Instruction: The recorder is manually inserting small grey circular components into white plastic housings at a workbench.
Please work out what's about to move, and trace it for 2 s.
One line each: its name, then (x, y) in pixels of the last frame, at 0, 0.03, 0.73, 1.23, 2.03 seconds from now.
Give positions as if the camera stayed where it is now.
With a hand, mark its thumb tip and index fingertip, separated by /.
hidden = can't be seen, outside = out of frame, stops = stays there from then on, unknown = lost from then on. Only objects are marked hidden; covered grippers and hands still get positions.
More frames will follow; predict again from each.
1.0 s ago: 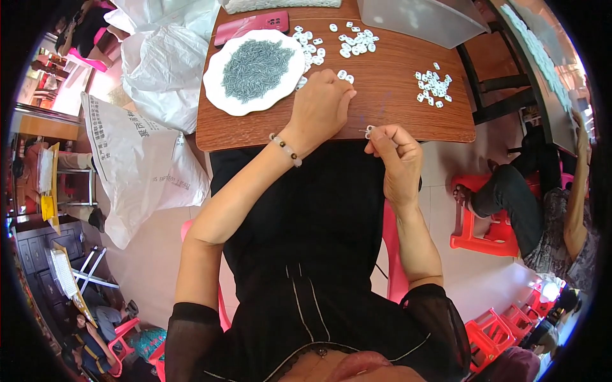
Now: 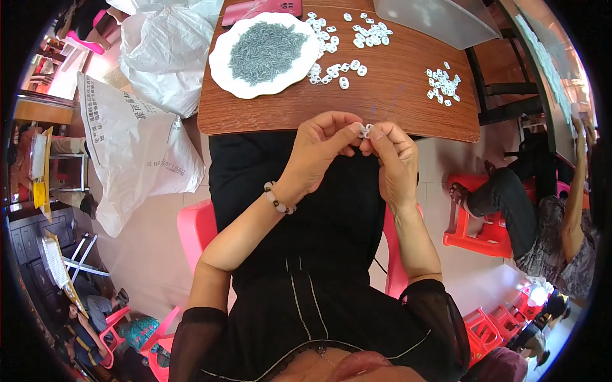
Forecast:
white plastic housing with grey pin: (369, 129) (370, 129) (355, 138) (351, 141) (351, 141)
white oval plastic housing: (361, 131) (361, 131) (337, 139) stops
left hand: (352, 123)/(356, 121) (353, 126)/(357, 123) (332, 140)/(338, 138) stops
right hand: (377, 131)/(367, 135) (377, 132)/(367, 135) (364, 139)/(359, 140) (356, 141)/(354, 146) (357, 141)/(356, 146)

